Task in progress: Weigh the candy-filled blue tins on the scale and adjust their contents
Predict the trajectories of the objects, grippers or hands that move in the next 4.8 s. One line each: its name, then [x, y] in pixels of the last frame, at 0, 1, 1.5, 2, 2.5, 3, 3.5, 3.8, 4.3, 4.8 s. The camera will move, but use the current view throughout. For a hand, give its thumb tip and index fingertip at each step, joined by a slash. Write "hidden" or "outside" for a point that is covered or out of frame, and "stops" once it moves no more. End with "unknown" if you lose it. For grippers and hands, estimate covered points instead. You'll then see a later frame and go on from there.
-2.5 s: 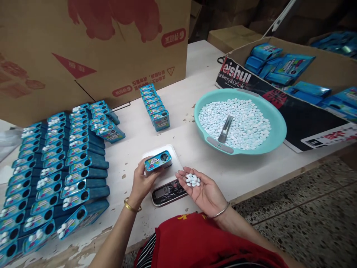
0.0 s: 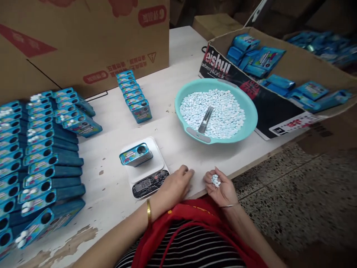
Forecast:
blue candy tin: [136, 156] [136, 156] [136, 156] [136, 156] [136, 156] [139, 119] stops
blue candy tin: [84, 127] [84, 127] [84, 127] [84, 127] [84, 127] [84, 127] [80, 130] [79, 130] [141, 156] [136, 159]
handful of white candies: [216, 180] [196, 180] [199, 173] [218, 173] [201, 178] [196, 177] [187, 178] [186, 181] [186, 185] [186, 188]
left hand: [186, 182]/[191, 178] [139, 156]/[144, 152] [166, 173]/[173, 162] [192, 182]/[197, 184] [140, 161]/[135, 142] [141, 121]/[137, 113] [76, 129]/[73, 123] [78, 130]/[80, 131] [141, 158]/[136, 162] [176, 196]/[180, 191]
right hand: [211, 168]/[213, 175] [192, 172]/[191, 170] [196, 164]/[195, 165] [219, 164]/[218, 166] [198, 168]/[196, 170] [192, 168]/[191, 169] [181, 170]/[182, 169] [179, 173]/[180, 172] [179, 175]/[179, 175] [181, 179]/[179, 176]

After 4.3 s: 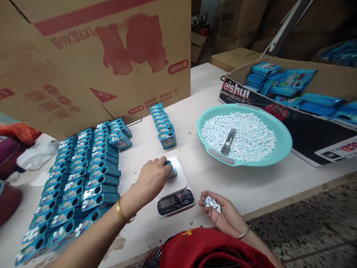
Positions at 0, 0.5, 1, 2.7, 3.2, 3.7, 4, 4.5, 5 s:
blue candy tin: [170, 170] [166, 172] [166, 172] [212, 110] [199, 122] [163, 169] stops
handful of white candies: [213, 204] [213, 208] [218, 217] [226, 123] [224, 127] [229, 145] [246, 149] [248, 150] [195, 164]
left hand: [170, 171]/[166, 175] [202, 211]/[206, 207] [209, 214]/[212, 212] [211, 117]/[222, 112] [199, 129]/[196, 120] [165, 174]/[158, 166] [144, 177]/[137, 163] [130, 175]/[127, 167] [152, 175]/[149, 165]
right hand: [205, 193]/[205, 193] [207, 197]/[204, 194] [208, 200]/[203, 196] [226, 111]/[228, 114] [228, 119]/[232, 117] [228, 137]/[224, 131] [244, 141]/[240, 133] [249, 141]/[249, 134] [192, 155]/[185, 154]

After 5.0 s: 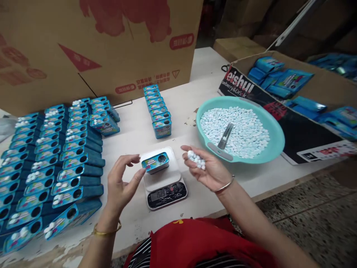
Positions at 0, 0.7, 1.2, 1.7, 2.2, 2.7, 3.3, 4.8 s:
blue candy tin: [156, 163] [156, 163] [156, 163] [156, 163] [156, 163] [160, 160] [165, 136] [165, 136]
handful of white candies: [196, 159] [194, 186] [192, 181] [214, 183] [207, 191] [203, 192] [204, 181] [198, 200]
left hand: [145, 169]/[142, 158] [186, 182]/[190, 183] [165, 160]/[167, 159] [142, 154]/[144, 152] [145, 158]/[147, 158] [161, 164]/[160, 151] [153, 130]/[149, 118] [192, 216]/[197, 208]
right hand: [193, 149]/[186, 147] [189, 172]/[185, 168] [190, 167]/[182, 164] [213, 173]/[206, 167] [201, 176]/[196, 177] [198, 175]/[191, 177] [197, 167]/[192, 167] [194, 188]/[186, 185]

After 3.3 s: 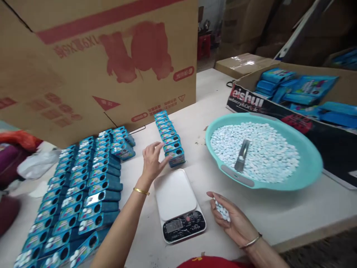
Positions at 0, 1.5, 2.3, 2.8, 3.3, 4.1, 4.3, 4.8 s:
handful of white candies: [223, 211] [219, 235] [208, 247] [181, 230] [174, 236] [228, 224] [222, 226] [200, 245]
left hand: [165, 154]/[161, 144] [213, 257]/[219, 246] [205, 253]/[206, 250] [152, 229]/[141, 217] [136, 215]/[139, 215] [127, 203]/[129, 196] [136, 203]/[137, 194] [193, 231]/[196, 227]
right hand: [213, 194]/[208, 193] [213, 219]/[203, 215] [197, 227]/[191, 225] [177, 216]/[172, 218] [169, 220]/[164, 222] [222, 215]/[216, 205] [215, 213]/[209, 208] [189, 214]/[190, 241]

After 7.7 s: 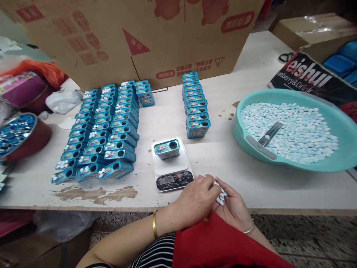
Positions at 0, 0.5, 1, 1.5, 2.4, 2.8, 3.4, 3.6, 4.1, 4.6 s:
blue candy tin: [167, 149] [167, 149] [167, 149] [251, 98] [239, 101] [164, 147] [167, 151] stops
handful of white candies: [221, 195] [213, 186] [193, 171] [263, 122] [278, 118] [229, 153] [209, 178] [211, 175] [205, 171] [201, 168]
left hand: [208, 197]/[217, 193] [206, 185]/[210, 184] [172, 157]/[161, 135] [247, 105]/[264, 95] [244, 110]/[242, 93] [168, 151]/[160, 140] [201, 188]/[206, 179] [212, 188]/[215, 187] [210, 184]/[212, 186] [171, 145]/[173, 144]
right hand: [213, 180]/[208, 176] [207, 173]/[204, 170] [191, 160]/[185, 158] [267, 109]/[272, 104] [283, 110]/[292, 104] [230, 144]/[227, 136] [208, 167]/[201, 162] [208, 169]/[203, 163] [205, 166]/[199, 161] [201, 158]/[196, 154]

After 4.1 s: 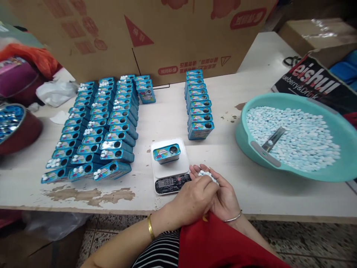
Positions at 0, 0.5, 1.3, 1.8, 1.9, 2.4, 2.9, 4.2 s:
blue candy tin: [167, 153] [167, 153] [167, 153] [177, 149] [192, 142] [201, 135] stops
blue candy tin: [147, 95] [147, 95] [147, 95] [147, 95] [147, 95] [147, 95] [150, 94] [168, 152]
handful of white candies: [208, 176] [204, 173] [229, 177] [225, 175] [226, 174] [225, 172] [227, 171] [218, 195]
left hand: [214, 191]/[216, 193] [175, 149]/[177, 147] [162, 144]/[160, 138] [181, 152]/[183, 141] [193, 146]/[197, 135] [170, 96]/[166, 85] [154, 97]/[152, 97] [218, 206]/[223, 206]
right hand: [207, 170]/[202, 165] [204, 163]/[199, 159] [230, 169]/[226, 162] [225, 166]/[222, 161] [226, 165]/[223, 159] [225, 164]/[221, 159] [225, 162]/[222, 157] [213, 185]/[207, 178]

